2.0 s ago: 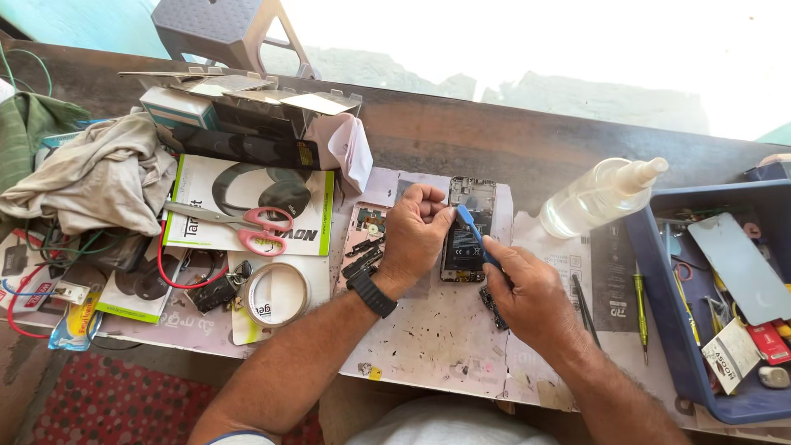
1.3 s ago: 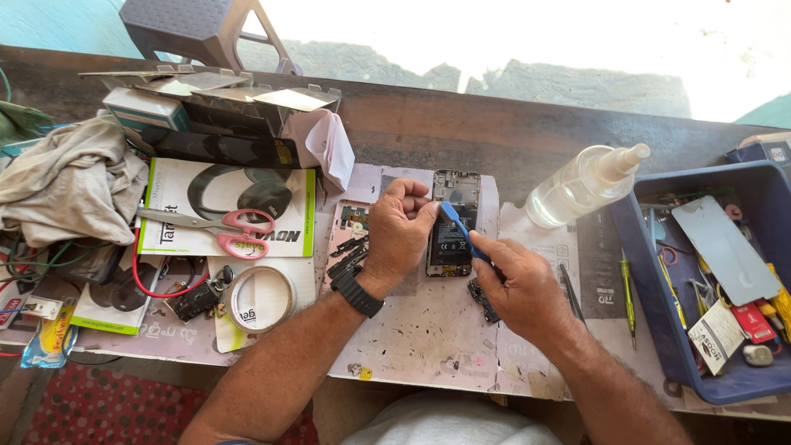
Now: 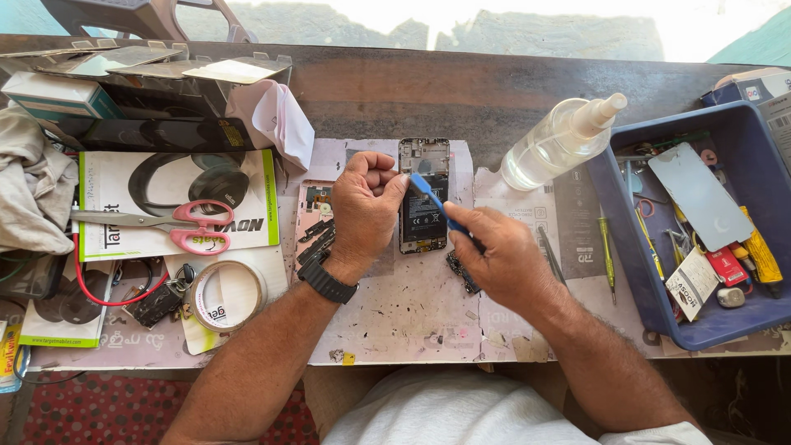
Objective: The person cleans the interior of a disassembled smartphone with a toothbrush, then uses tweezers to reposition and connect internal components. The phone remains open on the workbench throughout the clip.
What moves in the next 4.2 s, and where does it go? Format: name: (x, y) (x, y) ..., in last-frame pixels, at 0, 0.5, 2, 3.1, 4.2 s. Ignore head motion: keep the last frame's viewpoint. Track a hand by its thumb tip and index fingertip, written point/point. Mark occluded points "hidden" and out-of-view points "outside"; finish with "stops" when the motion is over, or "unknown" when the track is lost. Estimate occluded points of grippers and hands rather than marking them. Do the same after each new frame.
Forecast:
blue toothbrush: (445, 213) (444, 213) (504, 212) stops
opened smartphone with black battery: (424, 195) (426, 196) (476, 196) stops
left hand: (403, 175)/(393, 164) (404, 177)/(394, 164) (457, 176)/(446, 164) stops
right hand: (454, 236)/(448, 206) (454, 235)/(448, 206) (511, 234)/(505, 205) (511, 231)/(505, 203) (516, 229)/(508, 200)

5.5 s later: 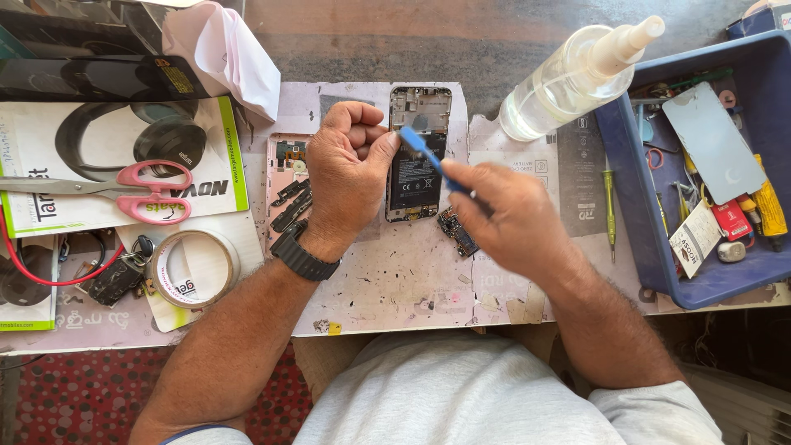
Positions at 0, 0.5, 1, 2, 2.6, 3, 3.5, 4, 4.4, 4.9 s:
blue toothbrush: (444, 172) (442, 173) (444, 172) (451, 174) (451, 176) (452, 176) (455, 175) (502, 134) (488, 137) (486, 130)
opened smartphone with black battery: (418, 153) (419, 155) (421, 155) (426, 158) (426, 159) (426, 160) (425, 161) (426, 157) (432, 159) (434, 163)
left hand: (393, 132)/(381, 118) (395, 134)/(381, 117) (399, 134)/(385, 117) (403, 137)/(391, 121) (404, 138)/(392, 121) (402, 139)/(392, 123) (402, 140)/(390, 124) (401, 139)/(389, 120) (405, 138)/(397, 119) (425, 162)/(427, 143)
right hand: (453, 199)/(445, 164) (453, 198)/(445, 166) (456, 199)/(448, 166) (462, 199)/(454, 166) (464, 203)/(454, 168) (462, 204)/(453, 170) (465, 200)/(458, 165) (505, 169)/(507, 131) (454, 170)/(480, 110) (445, 172)/(483, 102)

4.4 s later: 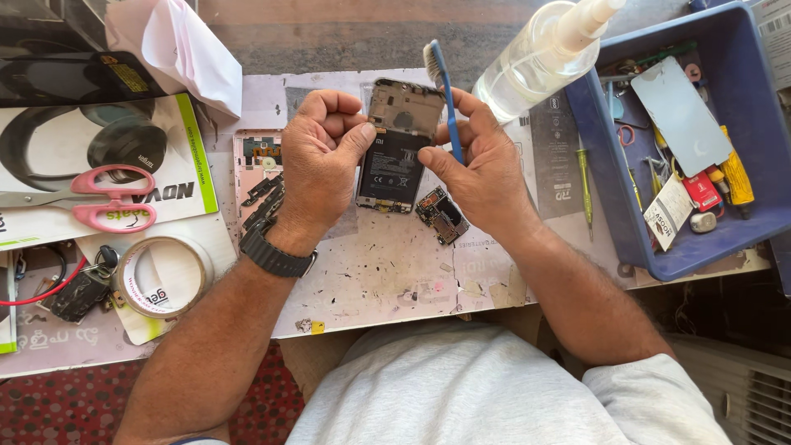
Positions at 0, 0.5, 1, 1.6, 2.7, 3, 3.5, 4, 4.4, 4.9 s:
blue toothbrush: (452, 120) (450, 113) (457, 110) (465, 130) (465, 130) (467, 120) (444, 138) (438, 132) (477, 116) (455, 136)
left hand: (369, 126)/(360, 107) (391, 149)/(391, 129) (380, 148)/(399, 136) (378, 153)/(391, 136) (400, 144)/(371, 114) (392, 140)/(363, 80) (395, 129)/(385, 89) (407, 145)/(377, 75) (406, 139)/(379, 71) (415, 136)/(402, 99)
right hand: (421, 155)/(442, 93) (413, 158)/(445, 84) (445, 138)/(450, 85) (460, 153)/(463, 109) (464, 145)/(465, 120) (456, 135)/(463, 113) (425, 148)/(422, 112) (437, 146)/(434, 122) (471, 130)/(474, 104) (418, 159)/(447, 110)

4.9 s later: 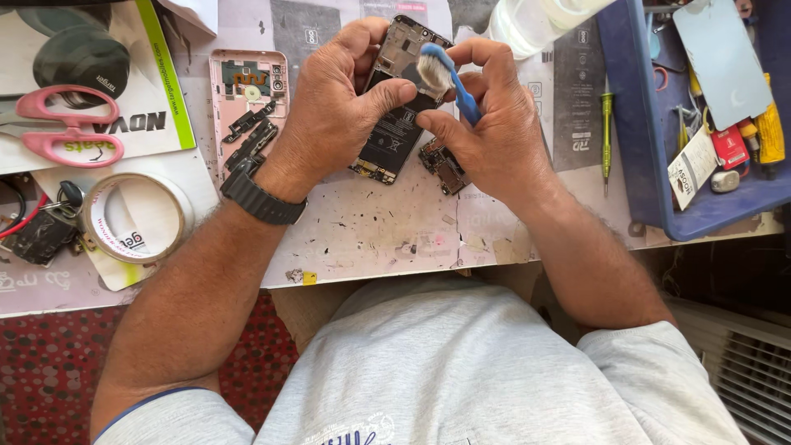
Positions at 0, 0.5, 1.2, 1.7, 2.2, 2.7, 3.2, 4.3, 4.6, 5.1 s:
blue toothbrush: (461, 94) (473, 84) (481, 91) (474, 105) (472, 106) (475, 108) (527, 48) (500, 97) (506, 100) (498, 100)
left hand: (417, 92)/(404, 47) (404, 86)/(405, 50) (405, 83)/(403, 65) (420, 80)/(397, 77) (420, 81)/(393, 62) (424, 80)/(383, 49) (413, 67)/(371, 36) (414, 58)/(370, 30) (417, 69)/(370, 30) (407, 66)/outside
right hand: (419, 119)/(455, 62) (423, 103)/(456, 51) (431, 106)/(450, 73) (427, 112)/(434, 85) (434, 113)/(434, 86) (430, 117)/(436, 70) (519, 71)/(520, 26) (506, 119)/(501, 93) (516, 115)/(511, 90) (507, 117)/(507, 94)

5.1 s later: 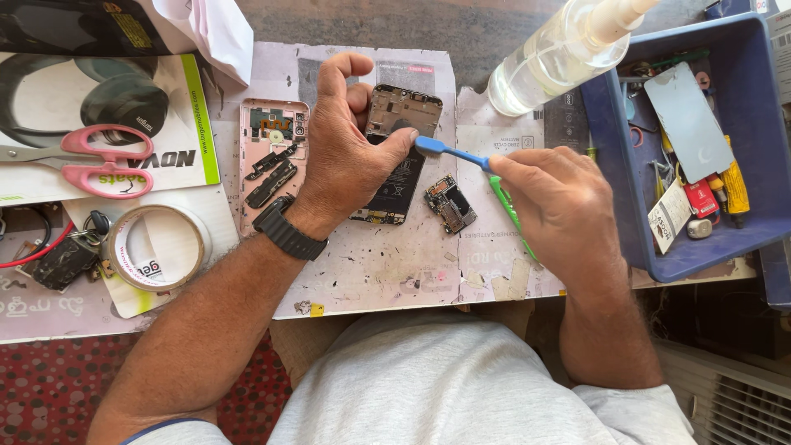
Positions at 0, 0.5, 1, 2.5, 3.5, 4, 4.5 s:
blue toothbrush: (488, 163) (489, 161) (481, 160) (482, 180) (486, 179) (480, 189) (479, 187)
opened smartphone with black battery: (394, 155) (392, 161) (390, 158) (395, 182) stops
left hand: (410, 130)/(372, 65) (409, 131)/(384, 74) (402, 126)/(390, 97) (418, 144)/(418, 138) (420, 155)/(415, 145) stops
right hand: (496, 177)/(496, 158) (496, 177)/(494, 159) (490, 178)/(485, 159) (493, 193)/(487, 179) (494, 196)/(488, 181) (492, 205)/(485, 188) (488, 200)/(483, 186)

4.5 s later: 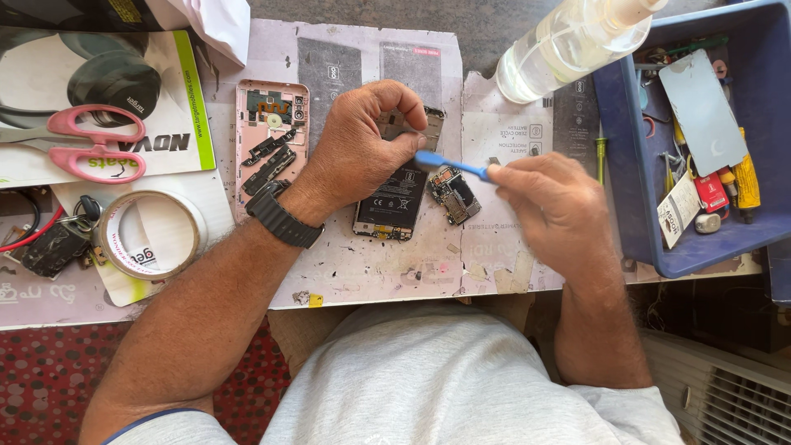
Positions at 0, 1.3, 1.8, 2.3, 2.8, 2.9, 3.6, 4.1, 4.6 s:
blue toothbrush: (487, 174) (489, 154) (491, 152) (485, 156) (495, 151) (494, 147) (502, 144) (497, 141) (490, 142)
left hand: (427, 139)/(422, 128) (427, 139)/(421, 131) (442, 141)/(430, 94) (417, 133)/(416, 93) (417, 130)/(426, 100) (414, 127)/(426, 100) (422, 116)/(430, 108) stops
right hand: (496, 188)/(492, 173) (494, 171)/(495, 148) (495, 169)/(499, 148) (493, 168)/(493, 153) (505, 162)/(504, 148) (507, 160)/(503, 146) (504, 154)/(510, 137) (501, 154)/(505, 137) (495, 154)/(499, 137)

